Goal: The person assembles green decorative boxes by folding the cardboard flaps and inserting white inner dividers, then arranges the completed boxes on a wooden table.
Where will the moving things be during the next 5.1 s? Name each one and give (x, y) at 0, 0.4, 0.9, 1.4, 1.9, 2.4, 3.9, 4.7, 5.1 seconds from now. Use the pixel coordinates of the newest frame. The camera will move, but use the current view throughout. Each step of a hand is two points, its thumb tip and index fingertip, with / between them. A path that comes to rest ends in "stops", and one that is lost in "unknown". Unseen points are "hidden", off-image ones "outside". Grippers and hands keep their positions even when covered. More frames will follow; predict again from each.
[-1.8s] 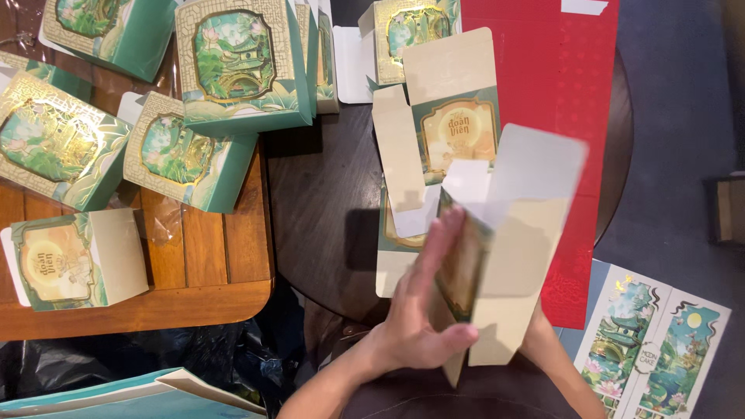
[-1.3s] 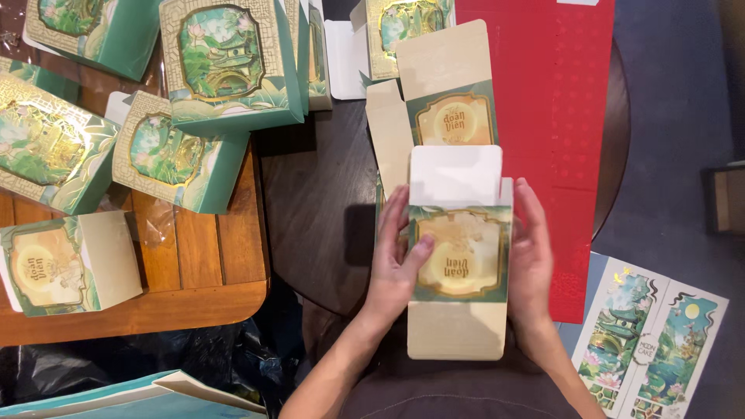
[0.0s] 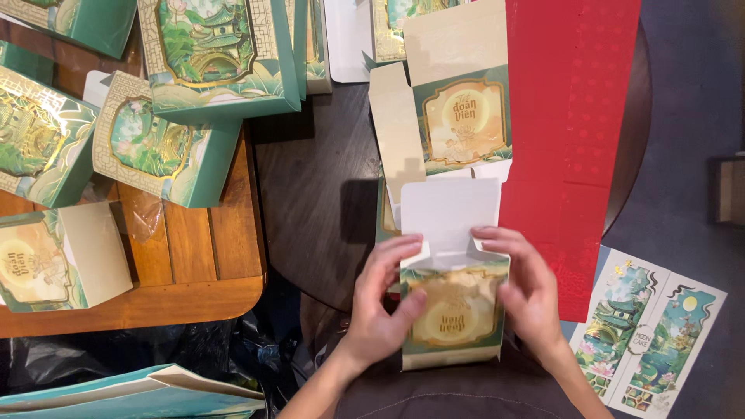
cream and green moon-print box: (454, 300) (457, 292) (460, 282) (449, 287) (450, 290) (451, 292) (459, 297) stops
left hand: (426, 292)/(418, 253) (425, 264)/(424, 243) (417, 234)/(431, 228) (420, 237)/(427, 231) (419, 243)/(423, 232) (420, 250)/(424, 230) (446, 270)/(438, 235) (447, 258)/(456, 236) (456, 261)/(456, 237)
right hand: (492, 275)/(490, 252) (503, 275)/(500, 242) (500, 250)/(488, 228) (489, 247)/(479, 236) (485, 250)/(499, 210) (482, 262)/(505, 227) (493, 267)/(487, 241) (488, 254)/(483, 236) (494, 246)/(479, 241)

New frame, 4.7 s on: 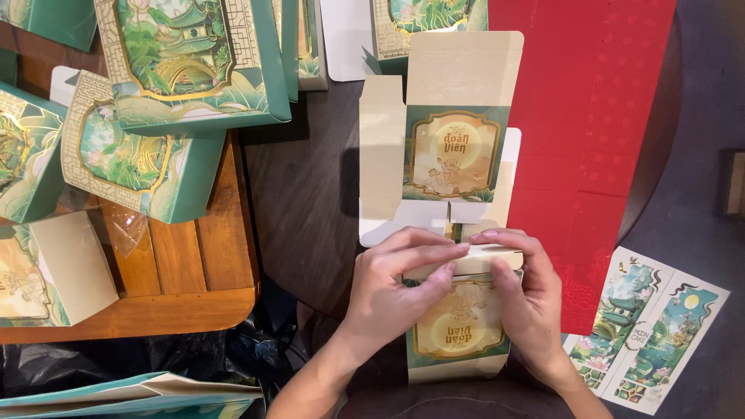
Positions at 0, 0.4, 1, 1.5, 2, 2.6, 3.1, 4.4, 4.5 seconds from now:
cream and green moon-print box: (459, 312) (461, 313) (461, 313) (465, 305) (476, 300) (470, 301) (182, 349) outside outside
left hand: (451, 269)/(461, 246) (460, 273)/(461, 247) (467, 271)/(468, 252) (450, 279)/(441, 259) (455, 285)/(450, 253) (448, 273)/(457, 226) (118, 355)/(47, 311) (29, 286)/outside (2, 295)/outside
right hand: (494, 263)/(489, 242) (501, 254)/(485, 248) (485, 266)/(484, 254) (497, 257)/(496, 254) (498, 274)/(515, 213) (482, 251)/(493, 225) (443, 230)/(454, 164) (434, 233)/(437, 190) (439, 227)/(443, 186)

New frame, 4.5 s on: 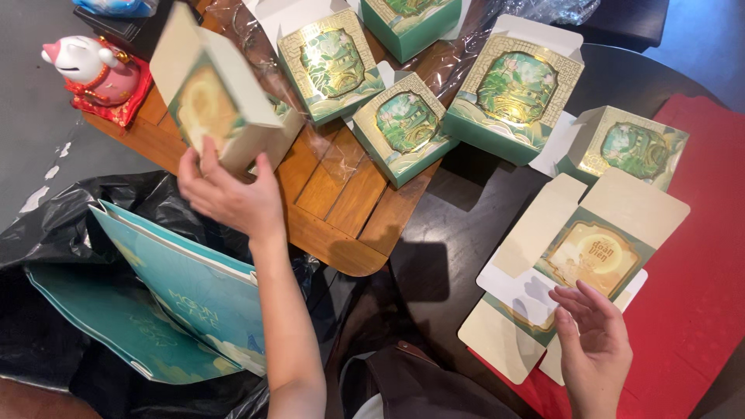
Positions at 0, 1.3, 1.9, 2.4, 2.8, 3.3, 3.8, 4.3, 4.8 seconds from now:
cream and green moon-print box: (219, 102) (256, 106) stops
cream and green moon-print box: (585, 250) (598, 265) (632, 282) (615, 295) (584, 283) (558, 310) (555, 312) (635, 291) (632, 288)
left hand: (256, 157)/(203, 142) (529, 280)/(522, 227) (544, 304)/(542, 233) (562, 331)/(551, 253) (530, 292)/(535, 284) (537, 279)/(534, 293) (515, 260)/(507, 294) (534, 287)/(555, 235) (572, 353)/(608, 324)
right hand: (561, 310)/(581, 283) (595, 322)/(648, 303) (606, 327)/(684, 318) (598, 354)/(651, 337) (602, 345)/(659, 321) (581, 332)/(585, 319) (602, 336)/(581, 322) (718, 392)/(683, 315) (616, 363)/(642, 351)

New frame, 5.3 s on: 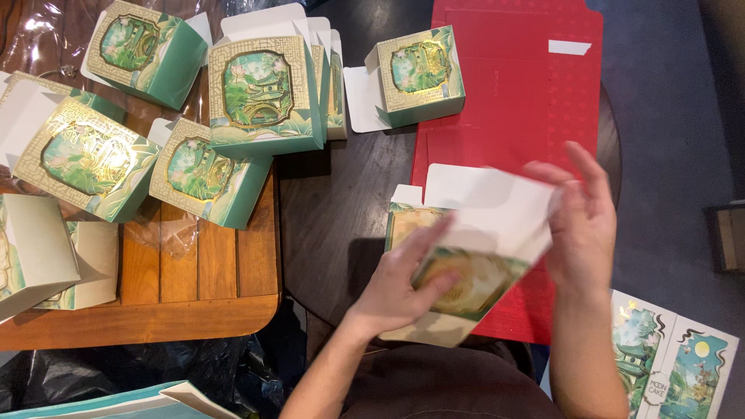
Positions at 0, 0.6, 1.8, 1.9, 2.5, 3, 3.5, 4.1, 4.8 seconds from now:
cream and green moon-print box: (468, 265) (441, 284) (442, 308) (442, 307) (449, 313) (451, 310) (448, 307) (452, 311) (452, 313)
left hand: (462, 279)/(451, 207) (399, 246)/(410, 247) (403, 265)/(408, 239) (402, 264)/(408, 240) (428, 293)/(417, 248) (422, 282)/(413, 277) (425, 276)/(407, 265) (429, 282)/(426, 261) (439, 275)/(431, 252)
right hand: (557, 193)/(566, 157) (457, 265)/(463, 236) (474, 259)/(469, 270) (474, 260)/(468, 271) (490, 268)/(473, 270) (496, 274)/(489, 272) (488, 273)/(515, 242) (478, 292)/(478, 257) (476, 277)/(469, 261)

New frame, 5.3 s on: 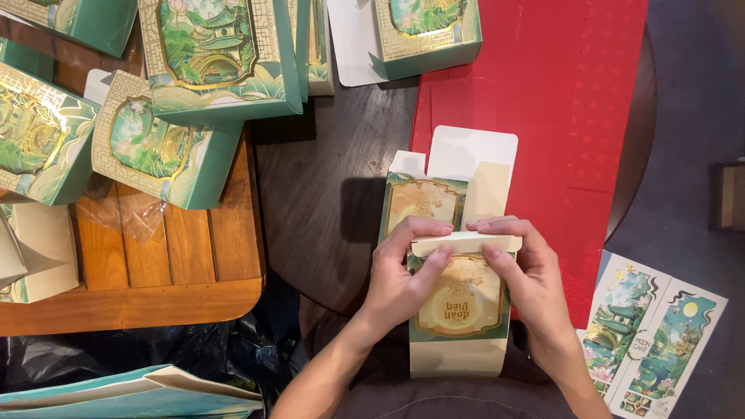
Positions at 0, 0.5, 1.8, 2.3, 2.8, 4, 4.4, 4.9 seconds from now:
cream and green moon-print box: (459, 298) (462, 298) (475, 267) (371, 277) outside outside stops
cream and green moon-print box: (438, 203) (438, 203) (438, 203) (438, 203) (438, 203) (439, 227) (453, 231) (440, 292)
left hand: (448, 248)/(444, 232) (442, 242)/(445, 233) (466, 307)/(445, 248) (309, 316)/(298, 252) outside (419, 237)/(393, 186) (419, 254)/(418, 208) (430, 258)/(435, 225)
right hand: (487, 246)/(483, 233) (489, 238)/(473, 230) (495, 303)/(526, 222) (422, 295)/(443, 171) (413, 242)/(410, 174) (489, 243)/(527, 199) (470, 237)/(494, 197) (444, 262)/(481, 248)

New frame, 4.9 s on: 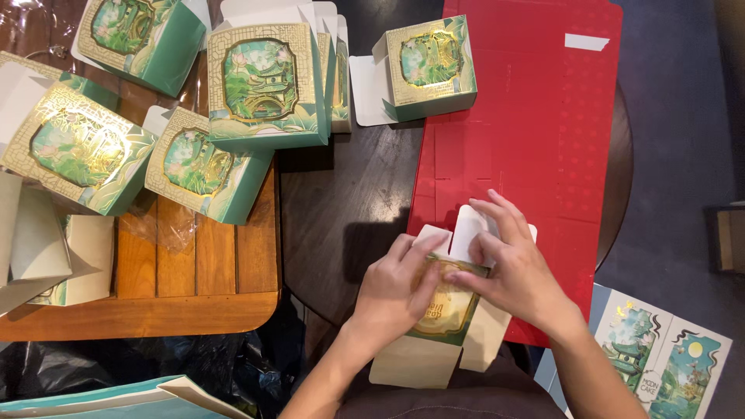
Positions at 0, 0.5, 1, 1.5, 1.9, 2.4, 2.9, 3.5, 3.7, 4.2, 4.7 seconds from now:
cream and green moon-print box: (448, 303) (440, 309) (432, 303) (438, 277) (447, 276) (464, 243) (449, 222) (415, 199) (477, 215) (452, 271) (443, 291)
left hand: (439, 268)/(443, 238) (455, 271)/(438, 263) (435, 263)/(431, 258) (476, 292)/(444, 254) (431, 274)/(440, 228) (408, 237)/(419, 231) (391, 235)/(402, 230) (396, 237)/(391, 221) (479, 314)/(480, 277) (434, 266)/(417, 218) (412, 252)/(411, 253)
right hand: (451, 275)/(485, 260) (476, 262)/(480, 256) (543, 302)/(516, 260) (504, 286)/(508, 253) (500, 272)/(448, 219) (486, 243)/(478, 230) (479, 219)/(478, 193) (468, 244)/(504, 185) (503, 265)/(483, 205) (477, 255)/(487, 212) (483, 243)/(464, 242)

